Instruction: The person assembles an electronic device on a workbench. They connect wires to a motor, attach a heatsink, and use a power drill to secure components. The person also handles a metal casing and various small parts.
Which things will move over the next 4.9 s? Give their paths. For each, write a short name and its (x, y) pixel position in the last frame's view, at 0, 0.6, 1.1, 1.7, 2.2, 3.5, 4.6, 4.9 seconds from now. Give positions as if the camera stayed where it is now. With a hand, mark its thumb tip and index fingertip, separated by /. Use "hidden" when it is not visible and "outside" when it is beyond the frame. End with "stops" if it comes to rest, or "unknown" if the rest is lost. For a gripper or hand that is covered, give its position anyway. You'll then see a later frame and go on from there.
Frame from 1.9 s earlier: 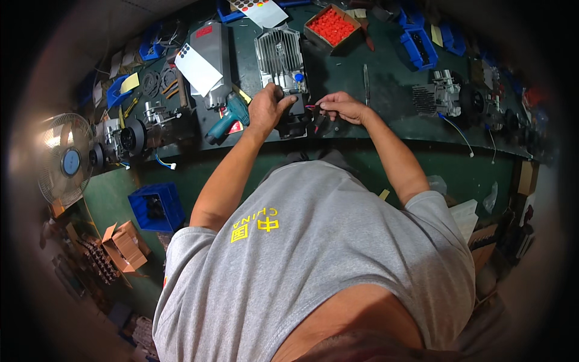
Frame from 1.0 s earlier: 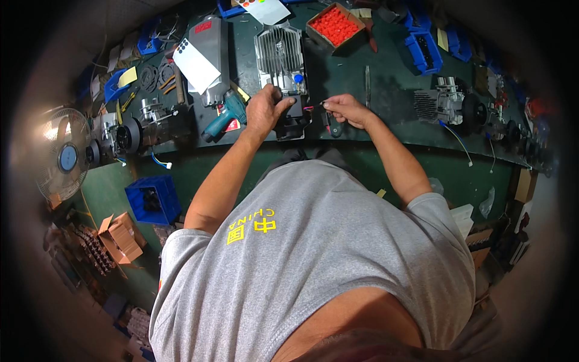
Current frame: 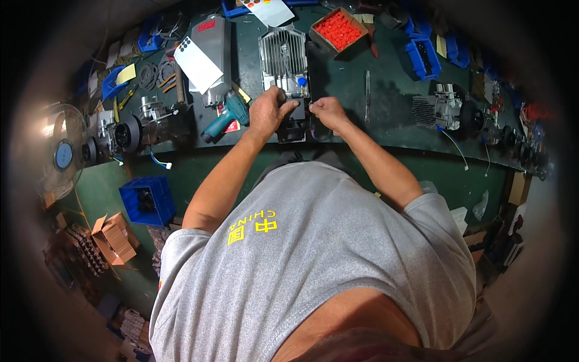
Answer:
teal cordless drill: (228, 116) (228, 116) (228, 116) (228, 116) (223, 120) (221, 149) (268, 111) (301, 121)
black cable with red wires and connector: (314, 125) (313, 124) (316, 121) (325, 128) stops
left hand: (297, 104)/(279, 100) (297, 104)/(279, 100) (296, 106)/(281, 102) (297, 104)/(281, 100) (256, 115)/(248, 105) (233, 159)/(227, 150) (283, 126)/(279, 120) (323, 138)/(315, 128)
right hand: (309, 107)/(311, 112) (310, 107)/(314, 111) (312, 109)/(314, 112) (322, 136)/(323, 132) (324, 133)/(331, 122) (410, 70)/(419, 66) (427, 163)/(429, 162) (455, 132)/(457, 131)

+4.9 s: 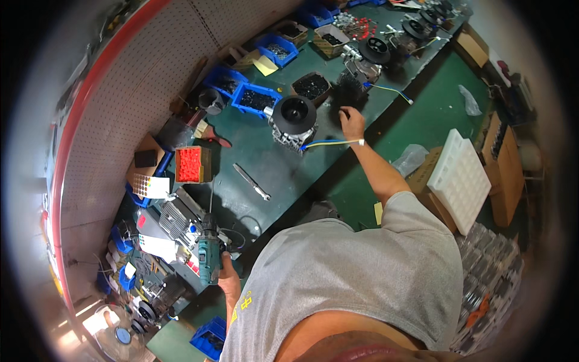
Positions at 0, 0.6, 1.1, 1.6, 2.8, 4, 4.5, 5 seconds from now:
teal cordless drill: (209, 253) (238, 245) (245, 266) (250, 269) (233, 298) (216, 316) (190, 307) (176, 295)
small black screw: hidden hidden hidden hidden hidden (210, 250) (201, 240) (197, 242)
left hand: (226, 254)/(220, 251) (253, 243)/(245, 240) (260, 261)/(252, 260) (265, 267)/(258, 266) (248, 293)/(238, 290) (224, 313)/(223, 311) (202, 308)/(197, 304) (186, 299)/(178, 292)
right hand: (342, 113)/(343, 109) (322, 84)/(323, 84) (321, 85)/(323, 82) (319, 86)/(322, 83) (262, 178)/(258, 171) (206, 242)/(205, 242) (203, 241)/(200, 241) (203, 240)/(195, 239)

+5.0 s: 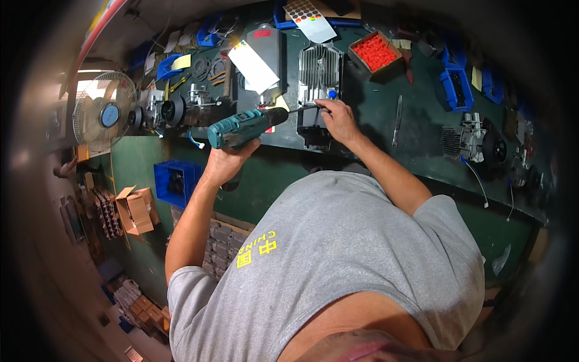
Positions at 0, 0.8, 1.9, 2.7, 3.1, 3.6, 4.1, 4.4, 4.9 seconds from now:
teal cordless drill: (244, 127) (275, 90) (289, 78) (327, 75) (403, 127) (407, 136) stops
left hand: (258, 143)/(252, 127) (274, 115)/(274, 97) (288, 109)/(283, 99) (347, 92)/(343, 85) (310, 139)/(312, 130) (295, 156)/(294, 149) (293, 174)/(288, 170) (288, 183)/(284, 180) (287, 211)/(284, 212)
right hand: (325, 111)/(318, 102) (319, 133)/(313, 127) (318, 140)/(311, 124) (337, 118)/(335, 99) (406, 150)/(415, 143) (417, 155)/(422, 142) (401, 117)/(399, 104) (375, 60)/(373, 52) (378, 59)/(377, 56)

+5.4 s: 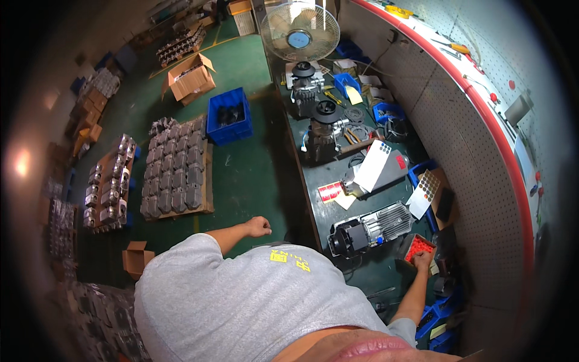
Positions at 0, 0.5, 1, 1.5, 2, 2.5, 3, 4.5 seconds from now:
small red plastic cap: hidden (385, 241) (374, 231) (379, 212) (383, 213) (386, 212) (392, 206) (396, 204)
small red plastic cap: hidden hidden (370, 239) (370, 229) hidden hidden hidden (392, 234)
left hand: (270, 233)/(267, 230) (354, 225)/(359, 221) (369, 233)/(373, 232) (374, 215)/(380, 216) (377, 216)/(382, 216) (385, 214)/(384, 214) (393, 206)/(390, 206) (389, 233)/(395, 231)
right hand: (414, 255)/(415, 255) (393, 235)/(395, 230) (376, 235)/(375, 230) (377, 222)/(374, 221) (380, 219)/(377, 220) (388, 218)/(387, 221) (387, 209)/(392, 209) (392, 236)/(389, 235)

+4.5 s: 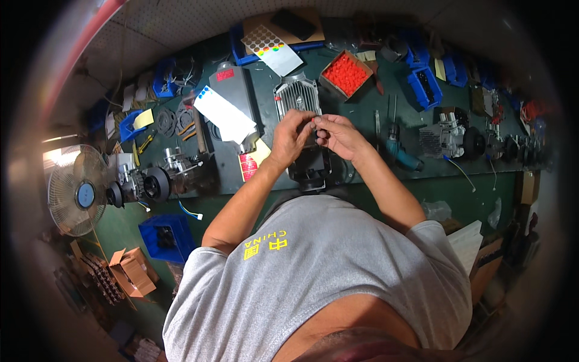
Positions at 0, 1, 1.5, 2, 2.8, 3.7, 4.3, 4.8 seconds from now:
silver metal casing cover with red label: (235, 105) (235, 105) (235, 105) (234, 100) (234, 108) (222, 101) (216, 150) (257, 180)
small red plastic cap: (316, 121) (319, 90) stops
left hand: (313, 124)/(313, 116) (311, 97)/(305, 91) (252, 143)/(254, 150) (245, 138)/(247, 144) (241, 149)/(246, 152) (209, 134)/(215, 128) (208, 204)/(209, 189) (244, 237)/(247, 223)
right hand: (318, 119)/(316, 122) (318, 93)/(319, 93) (319, 89)/(322, 89) (313, 101)/(314, 98) (338, 128)/(339, 127) (352, 152)/(353, 149) (332, 180)/(333, 173) (355, 150)/(354, 139)

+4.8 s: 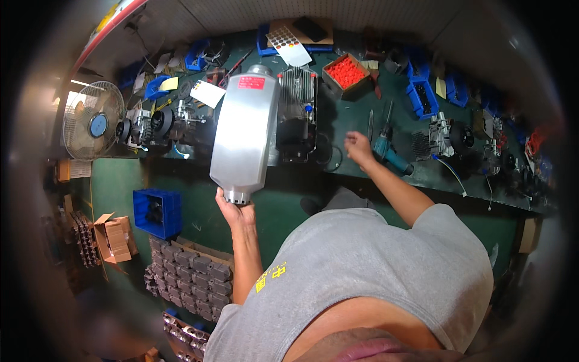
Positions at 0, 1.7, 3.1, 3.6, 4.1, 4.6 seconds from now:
teal cordless drill: (386, 151) (386, 151) (386, 151) (388, 145) (377, 139) (289, 136)
silver metal casing cover with red label: (244, 133) (294, 111) (296, 102) stops
left hand: (218, 187)/(226, 175) (276, 155)/(283, 152) (303, 165)/(289, 161) (282, 172)/(276, 165) (325, 166)/(323, 148) (303, 147)/(299, 139)
right hand: (345, 142)/(345, 133) (295, 65)/(295, 67) (307, 62)/(307, 59) (374, 147)/(392, 136) (377, 124)/(385, 123) (300, 116)/(298, 99)

